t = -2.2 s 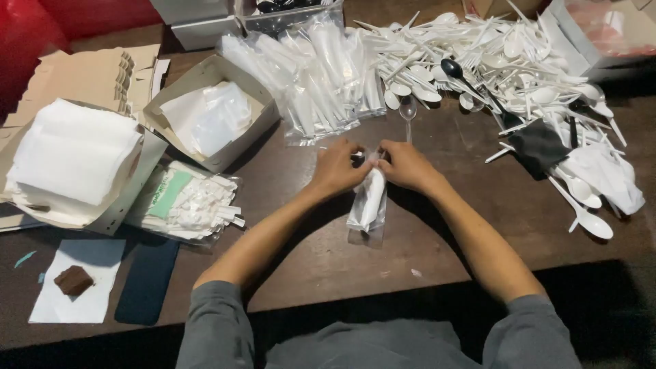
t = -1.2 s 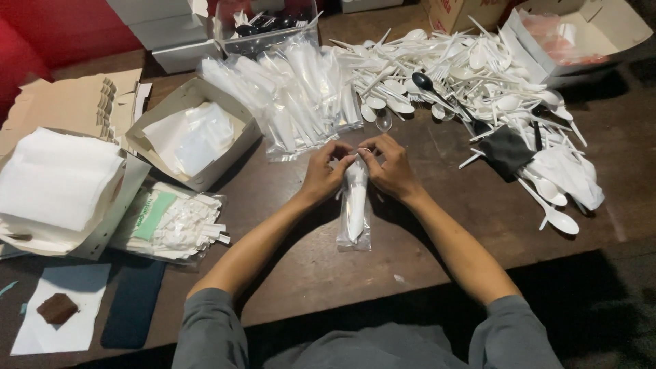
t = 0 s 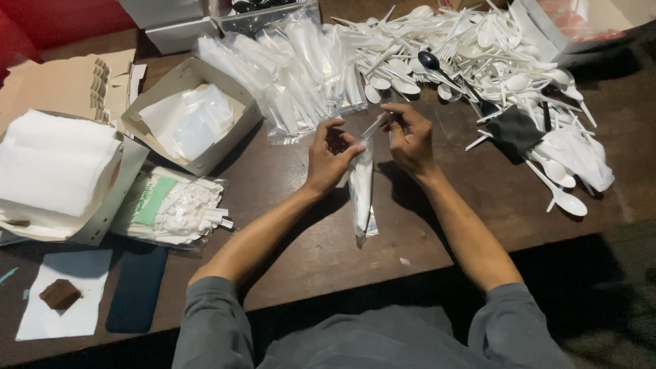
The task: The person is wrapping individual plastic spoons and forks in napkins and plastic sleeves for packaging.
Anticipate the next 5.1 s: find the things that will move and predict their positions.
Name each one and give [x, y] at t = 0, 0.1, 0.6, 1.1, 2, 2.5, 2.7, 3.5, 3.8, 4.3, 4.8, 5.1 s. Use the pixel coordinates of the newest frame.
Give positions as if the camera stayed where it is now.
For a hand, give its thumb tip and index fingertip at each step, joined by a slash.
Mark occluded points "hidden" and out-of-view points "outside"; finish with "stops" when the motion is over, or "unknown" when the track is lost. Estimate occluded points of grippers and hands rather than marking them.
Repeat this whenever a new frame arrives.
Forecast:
clear sleeve with napkin-wrapped cutlery: [361, 189] [361, 190] [364, 190] [360, 185] [349, 176] [365, 143] [361, 140] [354, 143] stops
left hand: [366, 146]/[344, 120] [366, 146]/[342, 120] [368, 146]/[344, 117] [359, 135]/[338, 115] [352, 127]/[339, 110] [372, 155]/[364, 128] [370, 151]/[364, 127] [364, 139]/[356, 126] [357, 133]/[356, 128] [351, 149]/[354, 122] [346, 142]/[350, 122] [350, 145]/[348, 129]
right hand: [390, 113]/[382, 108] [390, 112]/[382, 108] [383, 114]/[381, 109] [366, 125]/[366, 126] [359, 138]/[367, 138] [387, 114]/[390, 116] [377, 120]/[384, 122] [371, 105]/[381, 83] [362, 111]/[371, 89] [364, 101]/[373, 77] [358, 105]/[365, 82] [359, 103]/[364, 81]

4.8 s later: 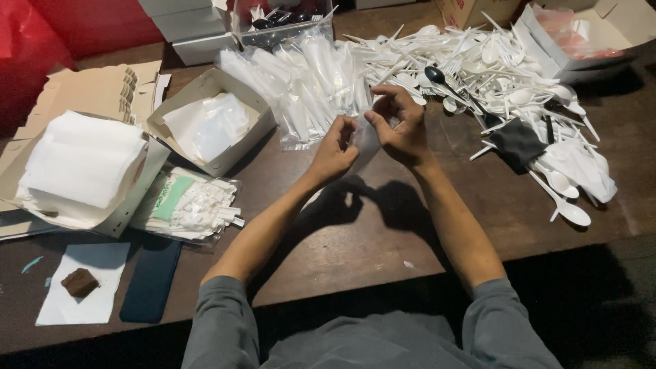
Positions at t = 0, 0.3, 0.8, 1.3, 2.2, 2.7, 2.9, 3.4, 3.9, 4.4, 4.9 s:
clear sleeve with napkin-wrapped cutlery: [364, 147] [364, 147] [364, 146] [365, 141] [366, 146] [365, 141] [365, 143] [371, 143] [367, 143] [357, 160] [358, 164]
left hand: [354, 147]/[358, 128] [357, 150]/[356, 135] [367, 154]/[362, 141] [360, 157]/[362, 135] [368, 156]/[364, 142] [370, 153]/[361, 137] [374, 154]/[364, 147] [371, 153]/[367, 145] [375, 150]/[367, 142] [361, 130]/[360, 119] [360, 126]/[355, 127]
right hand: [366, 111]/[373, 90] [366, 110]/[372, 89] [368, 109]/[373, 88] [365, 109]/[372, 89] [371, 106]/[377, 88] [371, 105]/[378, 88] [372, 104]/[380, 87] [379, 102]/[388, 85] [379, 105]/[396, 74] [363, 114]/[366, 115] [363, 114]/[364, 120]

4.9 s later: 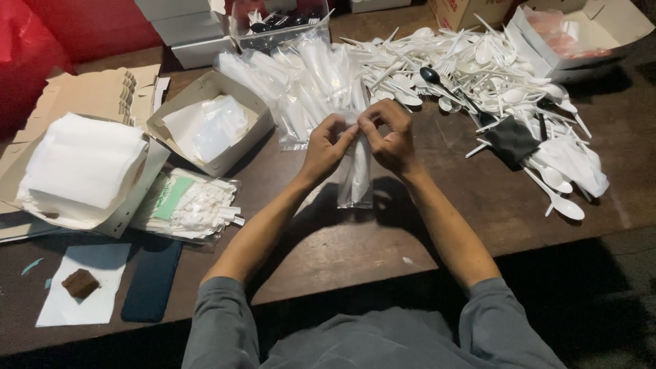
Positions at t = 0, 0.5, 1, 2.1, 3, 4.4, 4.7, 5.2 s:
clear sleeve with napkin-wrapped cutlery: [356, 164] [355, 153] [353, 146] [338, 138] [318, 127] [275, 85] hidden hidden
left hand: [357, 127]/[352, 127] [338, 111]/[337, 110] [341, 115]/[319, 96] [324, 115]/[308, 96] [296, 111]/[285, 105] [270, 85]/[263, 72] [308, 80]/[306, 68] [421, 116]/[422, 110]
right hand: [360, 115]/[360, 120] [345, 136]/[345, 128] [344, 140]/[346, 129] [334, 151]/[339, 123] [333, 139]/[326, 126] [275, 88]/[268, 70] [315, 85]/[319, 70] [469, 115]/[473, 108]

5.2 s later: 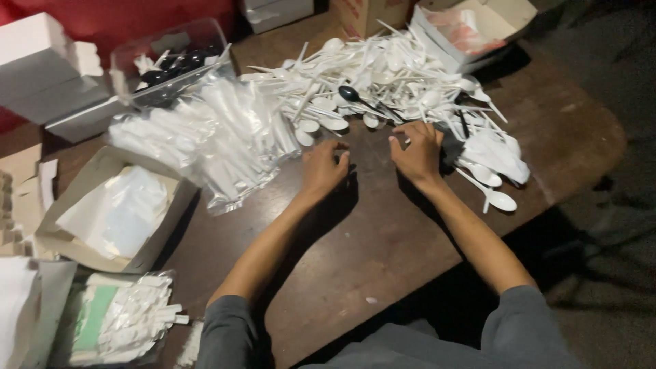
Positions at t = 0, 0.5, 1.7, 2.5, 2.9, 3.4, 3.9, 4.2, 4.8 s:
white plastic fork: hidden hidden [457, 121] [327, 214] [328, 211] [321, 210] [335, 216] [335, 227] [332, 227]
clear plastic spoon: [326, 155] [326, 155] [326, 155] [326, 155] [327, 154] [333, 162] [329, 212] stops
left hand: [348, 154]/[347, 147] [424, 120]/[424, 112] [436, 123]/[441, 112] [317, 191]/[313, 180] [306, 186]/[301, 176] [294, 181]/[296, 178] [304, 184]/[304, 181] [311, 195]/[310, 190] [316, 199]/[314, 193]
right hand: [393, 141]/[395, 135] [454, 142]/[460, 137] [456, 134]/[459, 129] [328, 219]/[332, 214] [331, 181]/[340, 168] [339, 184]/[339, 176] [345, 238]/[354, 231] [340, 240]/[339, 222] [334, 230]/[330, 221]

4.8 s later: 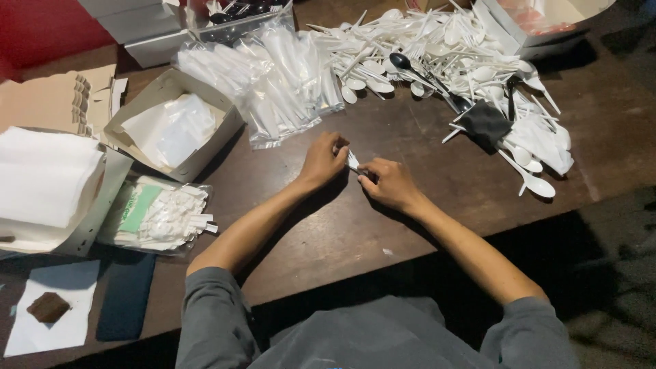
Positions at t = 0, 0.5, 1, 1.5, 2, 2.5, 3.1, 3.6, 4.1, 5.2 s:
white plastic fork: [360, 170] [354, 164] [344, 160] [351, 174] [351, 174] [351, 174] [351, 174] hidden hidden [318, 163]
clear plastic spoon: [359, 172] hidden hidden hidden hidden hidden hidden hidden hidden [326, 175]
white paper napkin: [46, 178] [46, 178] [46, 178] [46, 178] [34, 167] [84, 189] [71, 171] [245, 115] [314, 176] [319, 181]
left hand: [348, 149]/[346, 144] [347, 151]/[345, 143] [322, 130]/[317, 124] [85, 160]/[85, 151] [59, 204]/[57, 197] [65, 201]/[41, 197] outside [185, 105]/[195, 112] [285, 160]/[280, 162] [293, 171]/[274, 145]
right hand: [361, 177]/[358, 169] [358, 172]/[357, 165] [351, 155]/[356, 145] [187, 160]/[196, 156] [96, 201]/[76, 177] [89, 177]/[90, 172] [85, 140]/[89, 136] [268, 81]/[266, 79] [330, 150]/[336, 147] [325, 172]/[328, 162]

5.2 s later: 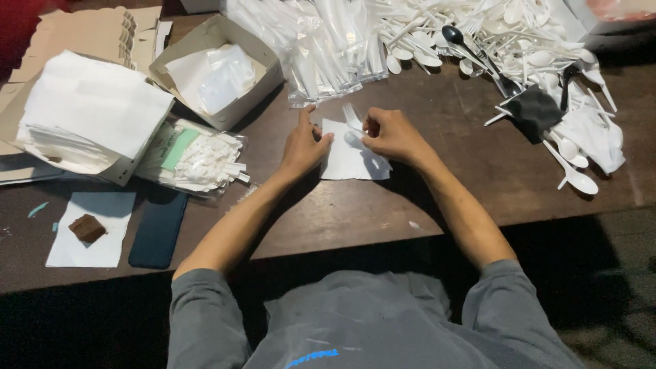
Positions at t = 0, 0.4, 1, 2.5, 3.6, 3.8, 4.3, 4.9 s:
white plastic fork: [359, 129] [344, 144] [360, 153] hidden hidden hidden hidden hidden
left hand: [330, 135]/[314, 107] [326, 132]/[324, 115] [341, 141]/[341, 137] [339, 146]/[343, 141] [321, 174]/[328, 165] [326, 168]/[326, 160] [341, 146]/[342, 136] [352, 133]/[354, 122]
right hand: [363, 140]/[367, 131] [350, 149]/[353, 142] [377, 139]/[386, 127] [345, 163]/[346, 159] [359, 157]/[361, 156] [360, 158]/[360, 155] [356, 155]/[358, 155] [355, 154]/[365, 145]

